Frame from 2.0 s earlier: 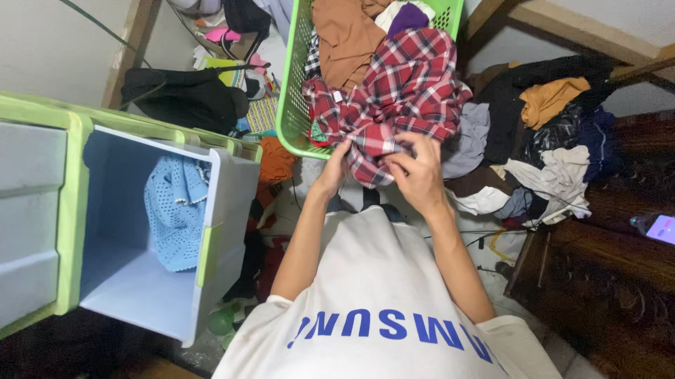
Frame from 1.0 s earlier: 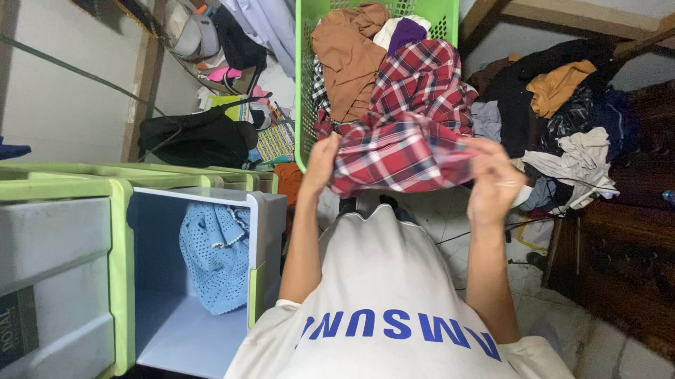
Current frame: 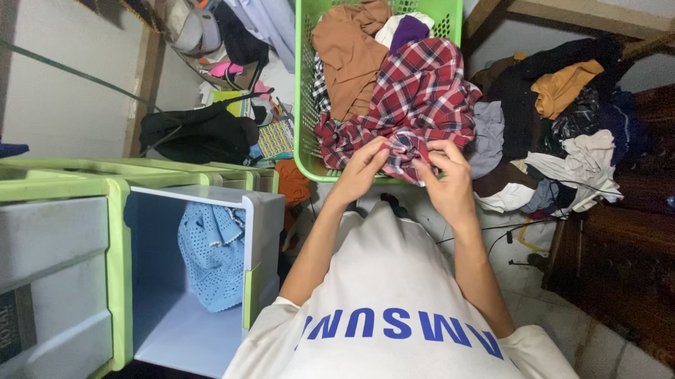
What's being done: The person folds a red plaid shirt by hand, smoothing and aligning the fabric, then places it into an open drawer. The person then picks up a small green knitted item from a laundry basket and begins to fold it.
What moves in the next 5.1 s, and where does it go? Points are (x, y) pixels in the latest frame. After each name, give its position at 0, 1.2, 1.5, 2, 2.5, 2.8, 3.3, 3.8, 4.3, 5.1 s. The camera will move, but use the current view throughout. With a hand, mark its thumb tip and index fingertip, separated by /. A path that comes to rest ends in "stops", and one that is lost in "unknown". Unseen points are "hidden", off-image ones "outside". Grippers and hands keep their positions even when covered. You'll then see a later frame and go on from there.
red plaid shirt: (409, 109) (410, 119) (406, 117) (407, 119) (414, 117) (419, 116) (421, 118) (421, 118) (403, 116) (395, 124)
left hand: (387, 154)/(393, 151) (378, 157)/(376, 165) (401, 180)/(399, 169) (386, 156)/(377, 168) (396, 174)/(394, 176) (386, 164)/(387, 178) (393, 179)/(391, 172) (377, 161)/(378, 180) (387, 180)/(388, 173) (357, 198)/(341, 195)
right hand: (417, 164)/(421, 155) (445, 173)/(442, 158) (432, 173)/(431, 157) (423, 179)/(419, 170) (438, 170)/(428, 160) (424, 181)/(435, 162) (453, 172)/(454, 166) (426, 194)/(424, 183) (449, 185)/(441, 189) (435, 152)/(445, 143)

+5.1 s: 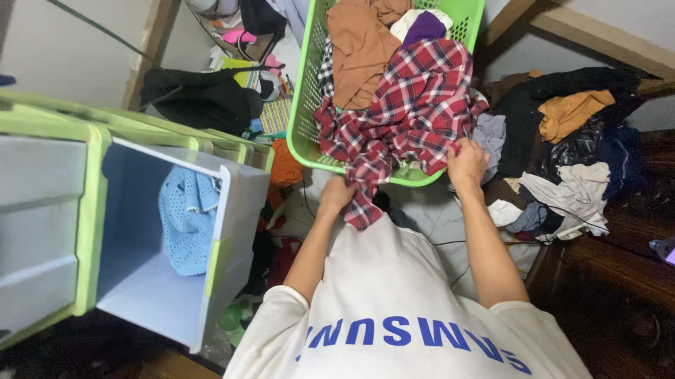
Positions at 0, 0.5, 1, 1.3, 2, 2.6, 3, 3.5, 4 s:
red plaid shirt: (409, 114) (404, 59) (420, 87) (466, 105) (401, 112) (397, 131) (430, 142) (450, 121) (452, 136)
left hand: (359, 185)/(343, 179) (255, 58)/(269, 65) (415, 136)/(395, 108) (371, 99)/(368, 94) (370, 135)/(374, 128) (319, 110)/(325, 98) (320, 108)/(323, 85) (318, 59)/(320, 43) (287, 89)/(291, 87)
right hand: (446, 149)/(458, 141) (613, 24)/(602, 3) (561, 142)/(550, 139) (661, 164)/(637, 143) (468, 131)/(492, 96) (472, 143)/(469, 141) (567, 147)/(548, 153) (621, 131)/(602, 119) (621, 142)/(604, 128)

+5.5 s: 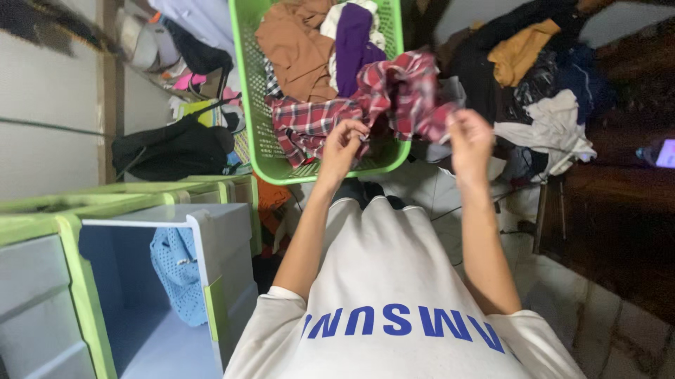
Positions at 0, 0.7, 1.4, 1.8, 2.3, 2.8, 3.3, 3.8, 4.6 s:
red plaid shirt: (369, 105) (380, 164) (362, 192) (365, 195) (388, 210) (402, 192) (405, 169) (429, 148) (454, 124)
left hand: (360, 134)/(364, 131) (381, 195)/(399, 193) (395, 240)/(401, 237) (413, 245)/(418, 241) (464, 263)/(472, 257) (466, 231)/(469, 223) (460, 202)/(462, 200) (482, 182)/(479, 180) (454, 173)/(448, 166)
right hand: (450, 116)/(448, 120) (467, 222)/(472, 216) (425, 253)/(427, 253) (434, 255)/(434, 256) (479, 268)/(482, 270) (483, 238)/(488, 235) (482, 207)/(487, 203) (499, 177)/(505, 175) (467, 171)/(471, 167)

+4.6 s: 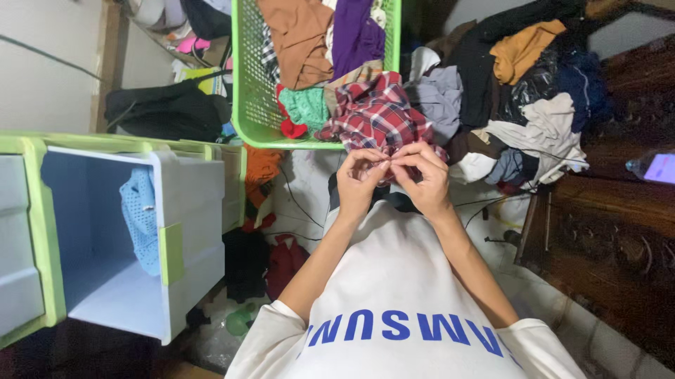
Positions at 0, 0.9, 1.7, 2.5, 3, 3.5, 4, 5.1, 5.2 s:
red plaid shirt: (380, 116) (318, 102) (309, 101) (313, 100) (328, 111) (341, 111) (324, 112) (327, 93) (325, 93)
left hand: (385, 167)/(377, 161) (291, 126)/(295, 127) (310, 146)/(317, 131) (302, 143)/(301, 141) (295, 138)/(294, 121) (296, 146)/(301, 134) (293, 130)/(288, 114) (292, 127)/(293, 111) (289, 124)/(290, 106)
right hand: (394, 167)/(396, 162) (322, 135)/(325, 132) (325, 149)/(330, 139) (335, 150)/(334, 143) (360, 158)/(361, 147) (391, 139)/(389, 125) (372, 86)/(357, 71) (344, 136)/(349, 128) (350, 134)/(354, 129)

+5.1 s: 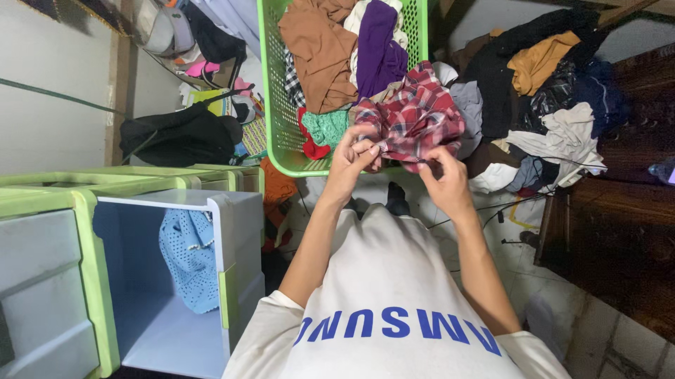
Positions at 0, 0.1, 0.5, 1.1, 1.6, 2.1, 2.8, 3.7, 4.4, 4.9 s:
left hand: (375, 150)/(376, 135) (374, 147)/(375, 130) (370, 145)/(373, 132) (377, 149)/(373, 137) (386, 161)/(372, 154) (362, 165)/(357, 160) (360, 166)/(355, 158) (387, 181)/(382, 174) (394, 152)/(390, 145) (403, 156)/(406, 145)
right hand: (421, 163)/(426, 156) (429, 163)/(435, 158) (437, 166)/(440, 161) (427, 188)/(423, 179) (447, 167)/(444, 166) (481, 160)/(473, 156) (484, 148)/(477, 146) (484, 138)/(482, 133) (431, 154)/(432, 149) (431, 154)/(429, 152)

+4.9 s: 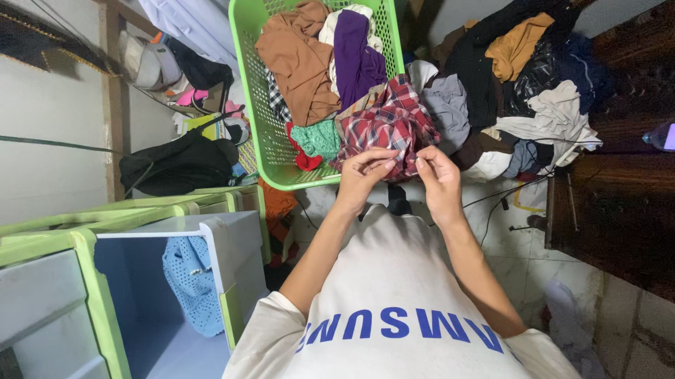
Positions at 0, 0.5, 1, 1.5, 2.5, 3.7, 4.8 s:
red plaid shirt: (390, 126) (389, 129) (386, 140) (399, 155) (411, 155) (417, 128) (434, 127)
left hand: (391, 165)/(393, 154) (400, 168)/(401, 160) (415, 183)/(426, 169) (437, 206)/(440, 204) (450, 210)/(453, 203) (414, 169)/(413, 170) (387, 149)/(381, 145)
right hand: (418, 161)/(416, 159) (417, 166)/(418, 164) (421, 189)/(429, 181) (443, 212)/(451, 208) (456, 212)/(462, 211) (435, 175)/(435, 172) (503, 122)/(497, 121)

